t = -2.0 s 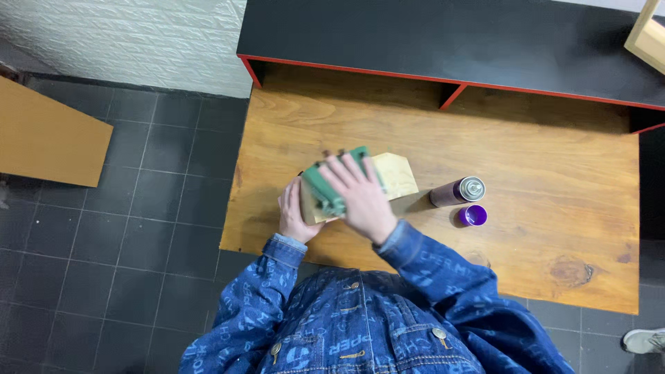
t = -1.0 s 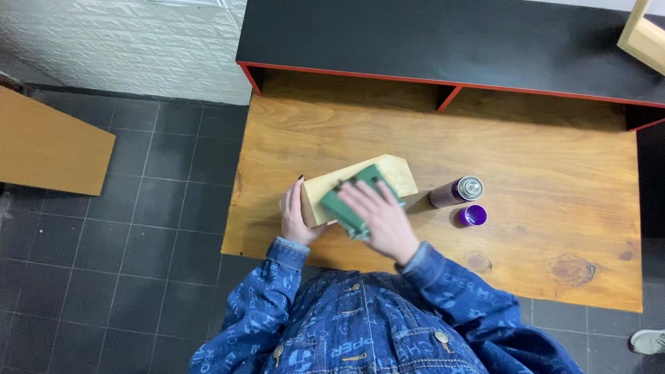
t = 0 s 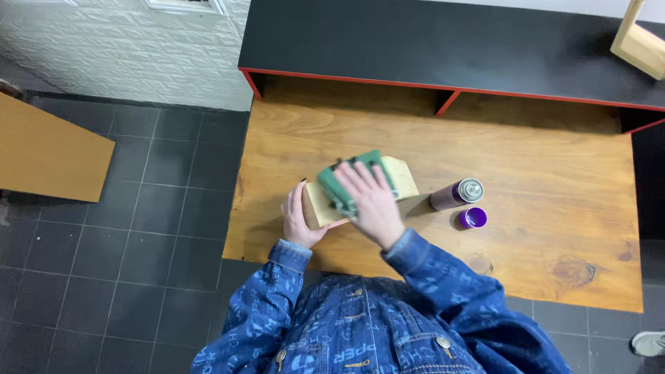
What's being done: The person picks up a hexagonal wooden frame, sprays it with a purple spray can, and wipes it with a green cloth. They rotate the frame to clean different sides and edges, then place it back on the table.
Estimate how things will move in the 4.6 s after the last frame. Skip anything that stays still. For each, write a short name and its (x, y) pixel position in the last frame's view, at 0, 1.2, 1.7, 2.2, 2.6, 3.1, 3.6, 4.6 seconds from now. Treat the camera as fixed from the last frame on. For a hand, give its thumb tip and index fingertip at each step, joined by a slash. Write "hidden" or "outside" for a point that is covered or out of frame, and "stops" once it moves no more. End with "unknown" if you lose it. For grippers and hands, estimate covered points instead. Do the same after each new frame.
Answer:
hexagonal wooden frame with pink section: (359, 191) (357, 192) (358, 193) (350, 195) (340, 201) (350, 197) (351, 194) (350, 187)
folded green cloth: (355, 182) (383, 186) (348, 212) (341, 193) (390, 195) (437, 215) (443, 216) (418, 187)
left hand: (331, 223)/(304, 181) (331, 224)/(303, 182) (328, 224)/(303, 181) (331, 226)/(304, 180) (325, 227)/(303, 180) (372, 219)/(367, 169) (350, 211)/(362, 170) (326, 217)/(299, 190)
right hand: (341, 210)/(334, 174) (368, 210)/(362, 175) (342, 242)/(329, 211) (334, 223)/(321, 191) (374, 224)/(371, 192) (426, 218)/(428, 201) (436, 223)/(439, 207) (413, 194)/(414, 172)

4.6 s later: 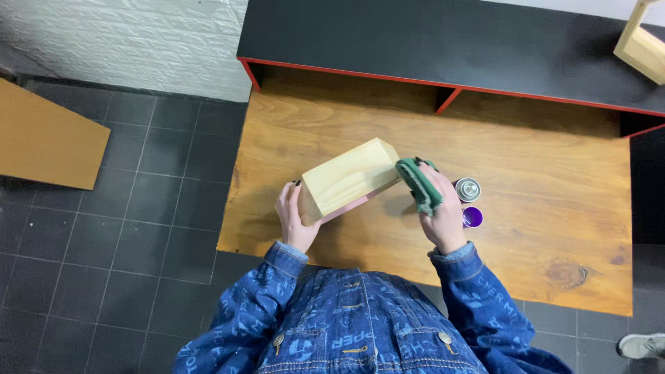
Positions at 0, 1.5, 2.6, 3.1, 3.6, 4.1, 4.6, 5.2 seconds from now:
folded green cloth: (419, 184) (380, 183) (344, 201) (331, 191) (371, 162) (388, 169) (374, 182) (366, 184)
left hand: (324, 212)/(298, 183) (328, 223)/(299, 190) (327, 221)/(299, 190) (323, 225)/(301, 192) (326, 223)/(299, 188) stops
right hand: (413, 191)/(415, 168) (364, 208)/(356, 176) (336, 230)/(323, 200) (320, 222)/(307, 191) (356, 188)/(348, 158) (373, 194)/(365, 166) (362, 205)/(352, 177) (356, 212)/(344, 185)

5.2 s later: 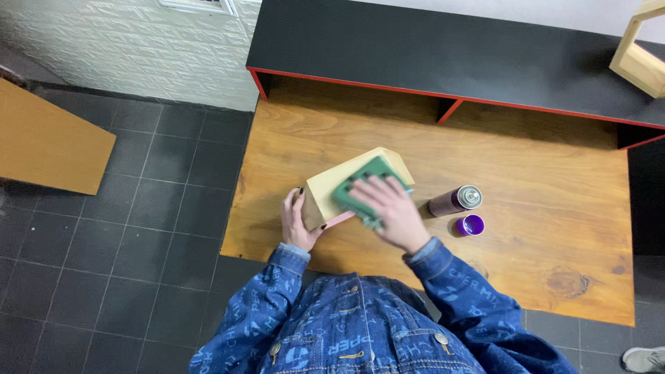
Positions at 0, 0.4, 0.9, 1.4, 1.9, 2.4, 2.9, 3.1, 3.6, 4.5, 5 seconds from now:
hexagonal wooden frame with pink section: (356, 188) (351, 190) (352, 184) (364, 172) (362, 174) (355, 178) (347, 183) (345, 184) (351, 185) stops
folded green cloth: (371, 189) (431, 204) (431, 219) (437, 215) (439, 213) (433, 210) (421, 184) (409, 168) (335, 193) (382, 179) (368, 190)
left hand: (329, 223)/(303, 190) (323, 217)/(299, 164) (369, 208)/(359, 149) (353, 205)/(335, 148) (342, 213)/(321, 165) (329, 219)/(307, 172) (319, 222)/(295, 178) (318, 224)/(294, 180) (325, 219)/(298, 179) stops
right hand: (361, 217)/(349, 190) (422, 208)/(419, 189) (422, 224)/(421, 205) (428, 221)/(428, 202) (431, 220)/(429, 199) (427, 217)/(423, 198) (418, 193)/(417, 169) (396, 176)/(395, 153) (336, 221)/(313, 193) (371, 202)/(359, 173) (357, 216)/(348, 190)

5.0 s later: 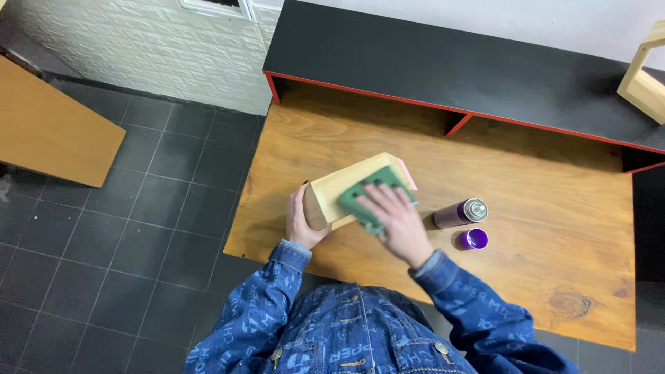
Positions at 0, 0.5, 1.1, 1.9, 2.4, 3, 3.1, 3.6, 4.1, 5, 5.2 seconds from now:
hexagonal wooden frame with pink section: (359, 192) (357, 192) (358, 191) (359, 192) (358, 192) (357, 192) (355, 191) (358, 187) (369, 182) (349, 195) (350, 192)
folded green cloth: (375, 198) (348, 205) (336, 201) (372, 197) (344, 200) (422, 217) (426, 219) (439, 226) (441, 221) (368, 176) (328, 199)
left hand: (329, 224)/(306, 183) (334, 227)/(305, 184) (330, 224)/(307, 184) (332, 225)/(306, 184) (332, 227)/(305, 184) (351, 205)/(336, 161) (370, 205)/(355, 158) (377, 206)/(369, 151) (354, 210)/(338, 161) (322, 230)/(297, 186) (327, 229)/(297, 184)
right hand: (363, 224)/(355, 197) (335, 232)/(329, 204) (326, 232)/(315, 204) (362, 223)/(350, 198) (335, 232)/(327, 202) (419, 227)/(423, 215) (423, 231)/(428, 226) (433, 233)/(436, 234) (436, 228)/(437, 227) (357, 201)/(345, 174) (318, 226)/(303, 201)

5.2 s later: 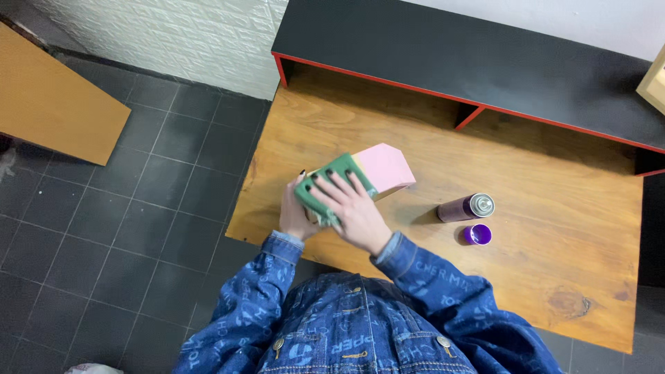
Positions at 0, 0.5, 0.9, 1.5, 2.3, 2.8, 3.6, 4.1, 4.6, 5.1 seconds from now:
folded green cloth: (334, 188) (369, 172) (368, 193) (356, 200) (390, 174) (364, 198) (405, 184) (428, 209) (440, 216) (439, 210)
left hand: (331, 219)/(303, 172) (327, 218)/(302, 174) (325, 219)/(302, 175) (327, 219)/(303, 175) (326, 219)/(303, 175) (326, 220)/(302, 175) (327, 222)/(300, 173) (382, 204)/(367, 148) (360, 196)/(358, 143) (342, 203)/(320, 159)
right hand: (323, 215)/(309, 189) (352, 195)/(347, 162) (358, 217)/(345, 189) (347, 229)/(335, 199) (373, 197)/(364, 172) (354, 225)/(343, 196) (394, 204)/(391, 178) (423, 220)/(424, 207) (433, 227)/(433, 218) (432, 218)/(429, 209)

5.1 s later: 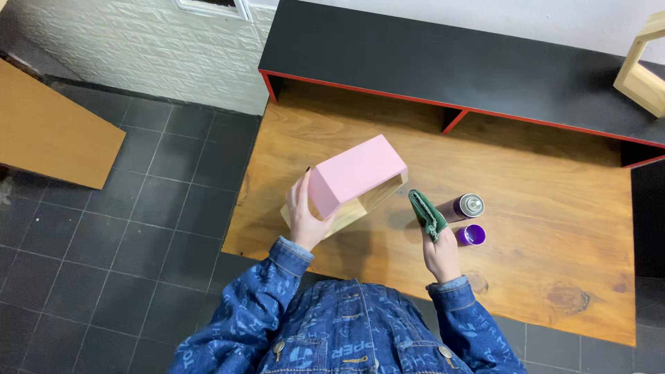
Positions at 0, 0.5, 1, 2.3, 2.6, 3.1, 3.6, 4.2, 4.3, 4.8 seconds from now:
hexagonal wooden frame with pink section: (350, 185) (342, 192) (344, 194) (344, 194) (345, 195) (347, 195) (345, 194) (336, 194) (335, 192) (341, 191)
folded green cloth: (427, 213) (410, 198) (321, 189) (325, 204) (375, 175) (357, 197) (331, 205) (409, 204) (412, 208) (425, 212)
left hand: (333, 212)/(308, 170) (315, 224)/(290, 187) (314, 227)/(293, 190) (316, 230)/(292, 192) (315, 228)/(292, 190) (314, 228)/(292, 190) (313, 227)/(291, 188) (352, 220)/(335, 163) (364, 213)/(351, 158) (356, 208)/(361, 153)
right hand: (420, 221)/(418, 213) (408, 207)/(407, 183) (319, 215)/(297, 190) (319, 233)/(300, 204) (361, 199)/(350, 170) (346, 225)/(333, 195) (319, 235)/(308, 205) (404, 212)/(399, 193) (406, 214)/(401, 204) (417, 214)/(415, 221)

